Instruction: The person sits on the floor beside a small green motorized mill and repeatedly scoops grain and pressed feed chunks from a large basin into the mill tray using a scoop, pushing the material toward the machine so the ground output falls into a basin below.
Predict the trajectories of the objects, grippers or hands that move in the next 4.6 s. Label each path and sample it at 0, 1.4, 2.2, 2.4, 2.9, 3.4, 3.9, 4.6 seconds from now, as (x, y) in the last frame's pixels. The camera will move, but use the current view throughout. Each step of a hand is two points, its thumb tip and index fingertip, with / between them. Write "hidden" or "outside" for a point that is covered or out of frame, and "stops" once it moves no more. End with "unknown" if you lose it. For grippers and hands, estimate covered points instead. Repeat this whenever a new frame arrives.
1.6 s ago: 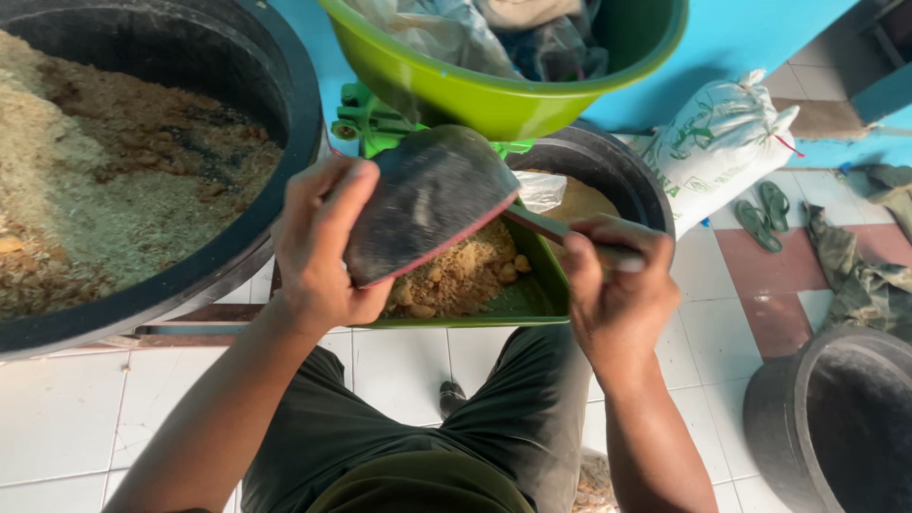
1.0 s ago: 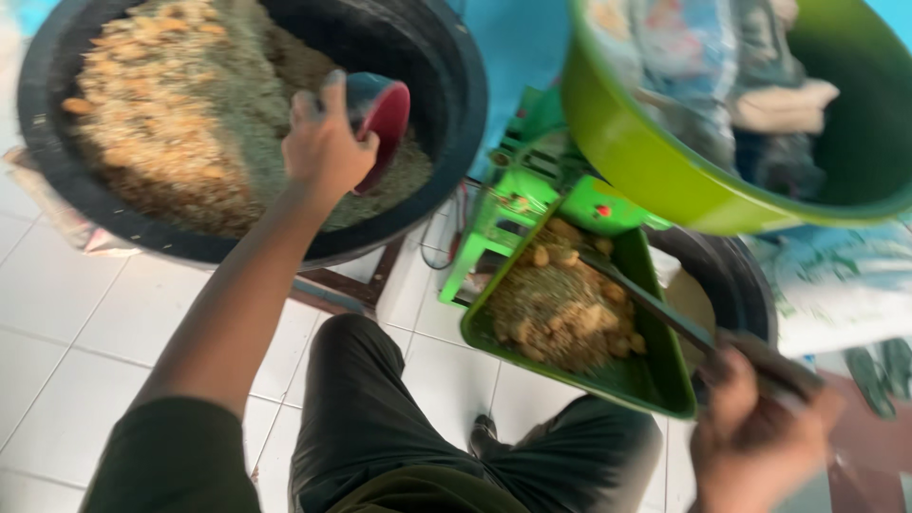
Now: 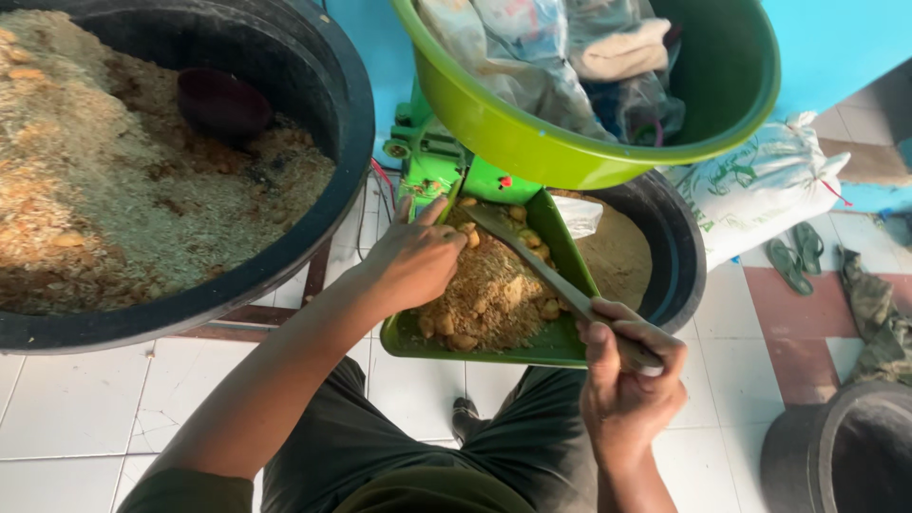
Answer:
long wooden spatula: (556, 284) (550, 278) (581, 291) (589, 297) (577, 276) (572, 282) (552, 273) (588, 290)
right hand: (594, 318)/(620, 316) (579, 318)/(601, 311) (601, 331)/(614, 331) (616, 330)/(634, 323) (609, 310)/(633, 314) (589, 324)/(624, 317) (568, 298)/(607, 293) (622, 332)/(653, 328)

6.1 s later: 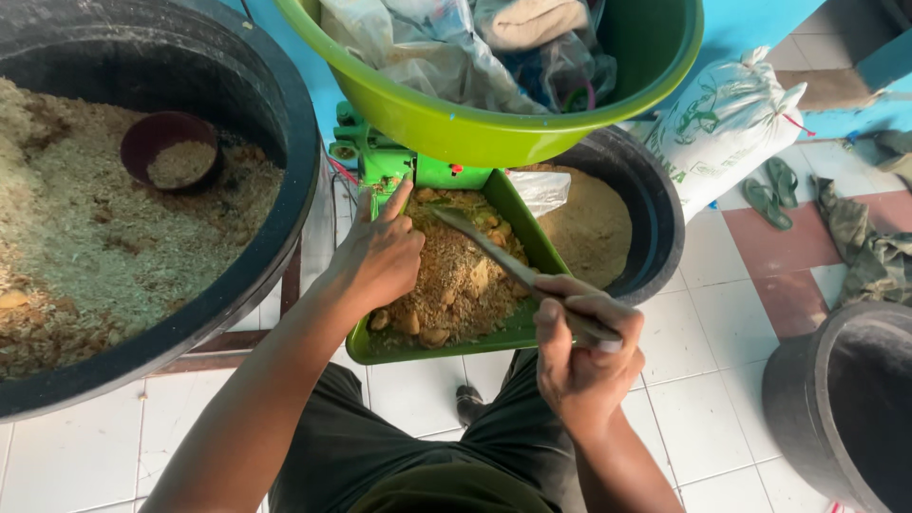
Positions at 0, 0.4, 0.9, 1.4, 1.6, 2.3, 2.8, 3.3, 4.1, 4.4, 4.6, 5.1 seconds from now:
long wooden spatula: (519, 269) (504, 251) (511, 264) (492, 249) (532, 247) (553, 255) (611, 298) (516, 251) (531, 258) (519, 266) (514, 281) (493, 258)
left hand: (407, 254)/(400, 256) (408, 257)/(401, 256) (406, 256)/(398, 258) (408, 258)/(400, 258) (401, 251)/(396, 260) (406, 251)/(420, 234) (436, 285)/(474, 276) (465, 316)/(475, 306) (424, 246)/(433, 246) (409, 217)/(422, 218) (403, 216)/(412, 217) (408, 229)/(413, 232)
right hand: (541, 290)/(573, 290) (529, 287)/(559, 284) (534, 286)/(562, 283) (517, 282)/(543, 273) (576, 271)/(601, 267) (596, 293)/(627, 277) (666, 332)/(717, 322) (540, 303)/(568, 299) (570, 305)/(603, 304) (566, 321)/(600, 319) (550, 316)/(588, 313) (506, 308)/(538, 298)

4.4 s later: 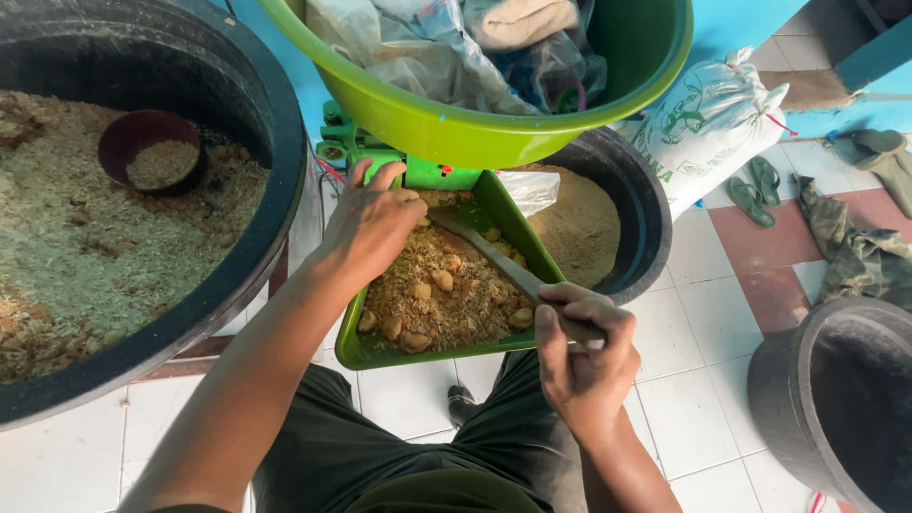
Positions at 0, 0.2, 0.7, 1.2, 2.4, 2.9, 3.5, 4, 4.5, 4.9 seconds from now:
long wooden spatula: (510, 268) (506, 283) (485, 260) (503, 257) (480, 251) (478, 248) (568, 295) (502, 246) (501, 248) (486, 247)
left hand: (399, 218)/(412, 219) (392, 217)/(402, 219) (398, 231)/(403, 233) (407, 235)/(415, 221) (408, 274)/(403, 250) (406, 273)/(402, 252) (407, 273)/(402, 256) stops
right hand: (558, 323)/(592, 321) (542, 318)/(580, 315) (498, 310)/(530, 300) (545, 320)/(551, 303) (511, 302)/(520, 287) (497, 297)/(501, 273) (621, 354)/(621, 333) (526, 298)/(533, 281) (517, 283)/(522, 268) (506, 290)/(515, 270)

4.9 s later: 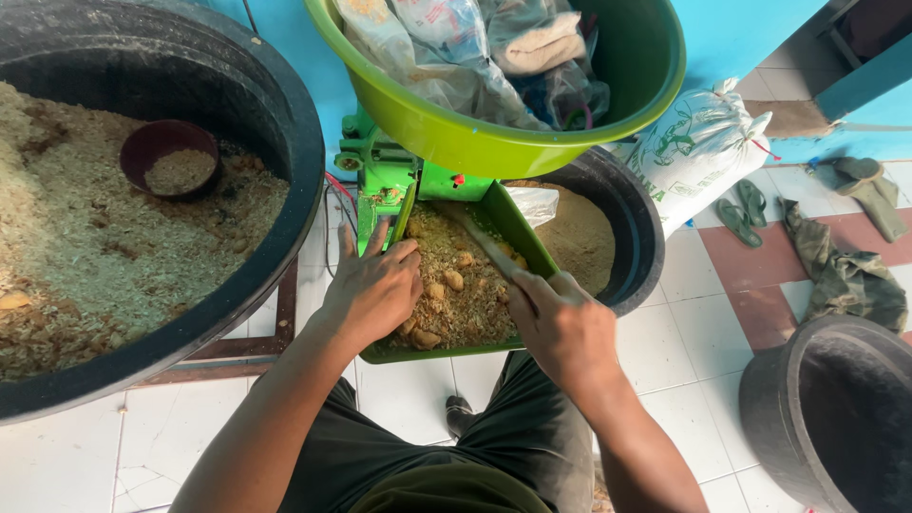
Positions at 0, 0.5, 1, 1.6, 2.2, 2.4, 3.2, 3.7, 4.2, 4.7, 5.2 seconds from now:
long wooden spatula: (494, 254) (625, 321) (551, 286) (525, 270) (524, 280) (526, 300) (531, 283) (542, 281) (487, 267) (533, 264) (562, 281)
left hand: (414, 280)/(407, 266) (427, 280)/(433, 255) (458, 286)/(459, 259) (441, 287)/(442, 274) (446, 286)/(451, 263) (441, 287)/(444, 268) (444, 293)/(448, 268) (439, 290)/(430, 277) (432, 284)/(421, 260) (437, 292)/(438, 279) (443, 295)/(433, 269)
right hand: (513, 294)/(521, 275) (694, 373)/(693, 345) (588, 332)/(589, 314) (560, 323)/(564, 311) (539, 333)/(549, 309) (540, 352)/(546, 330) (547, 328)/(553, 305) (575, 326)/(578, 310) (508, 313)/(514, 300) (558, 295)/(564, 288) (598, 317)/(599, 301)

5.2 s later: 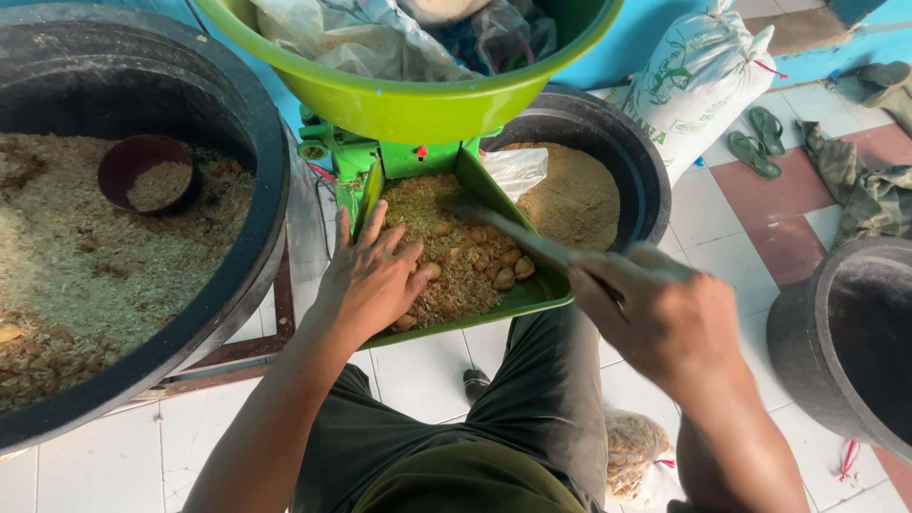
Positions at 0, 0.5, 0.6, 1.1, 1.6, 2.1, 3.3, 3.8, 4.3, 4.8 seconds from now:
long wooden spatula: (533, 242) (497, 230) (517, 234) (487, 249) (466, 231) (488, 239) (488, 227) (448, 255) (513, 235) (539, 236)
left hand: (429, 273)/(416, 248) (425, 267)/(405, 245) (428, 268)/(407, 241) (432, 269)/(407, 239) (430, 268)/(409, 240) (428, 272)/(407, 251) (423, 273)/(404, 250) (413, 276)/(402, 267) (413, 281)/(409, 275) (414, 290)/(423, 279)
right hand: (574, 275)/(575, 258) (522, 265)/(531, 253) (563, 268)/(577, 261) (519, 274)/(523, 261) (494, 278)/(498, 261) (528, 286)/(532, 272) (505, 257)/(514, 238) (477, 296)/(484, 279) (551, 267)/(555, 256) (584, 263)/(593, 249)

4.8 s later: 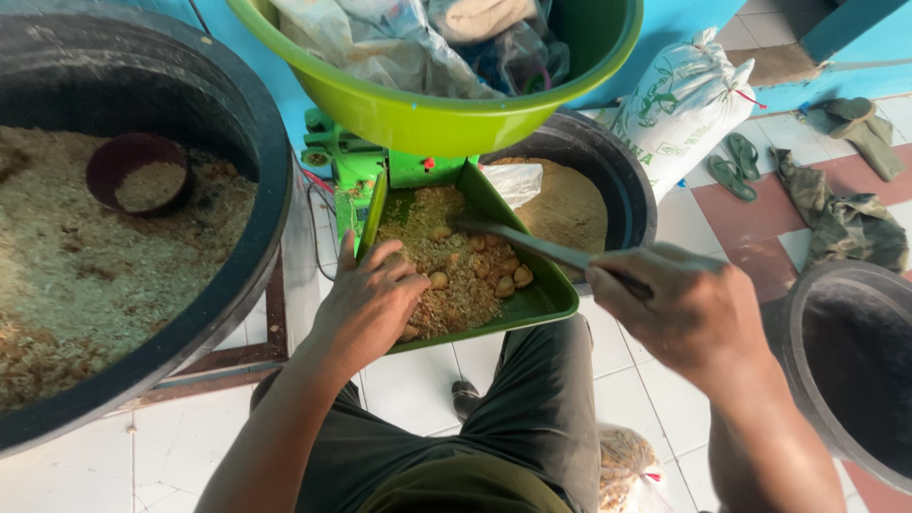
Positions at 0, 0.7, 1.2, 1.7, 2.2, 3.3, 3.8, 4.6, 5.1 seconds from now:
long wooden spatula: (547, 249) (516, 244) (527, 254) (464, 248) (612, 283) (523, 252) (483, 236) (489, 253) (482, 234)
left hand: (414, 300)/(423, 288) (402, 251)/(420, 241) (388, 247)/(405, 255) (377, 267)/(402, 253) (413, 260)/(452, 245) (401, 278)/(400, 259) (399, 278)/(395, 259) stops
right hand: (592, 277)/(600, 264) (550, 282)/(565, 270) (570, 298)/(599, 281) (482, 302)/(507, 293) (705, 308)/(747, 302) (554, 284)/(577, 283) (503, 290)/(521, 283) (517, 290)/(547, 295) (507, 270)/(540, 268)

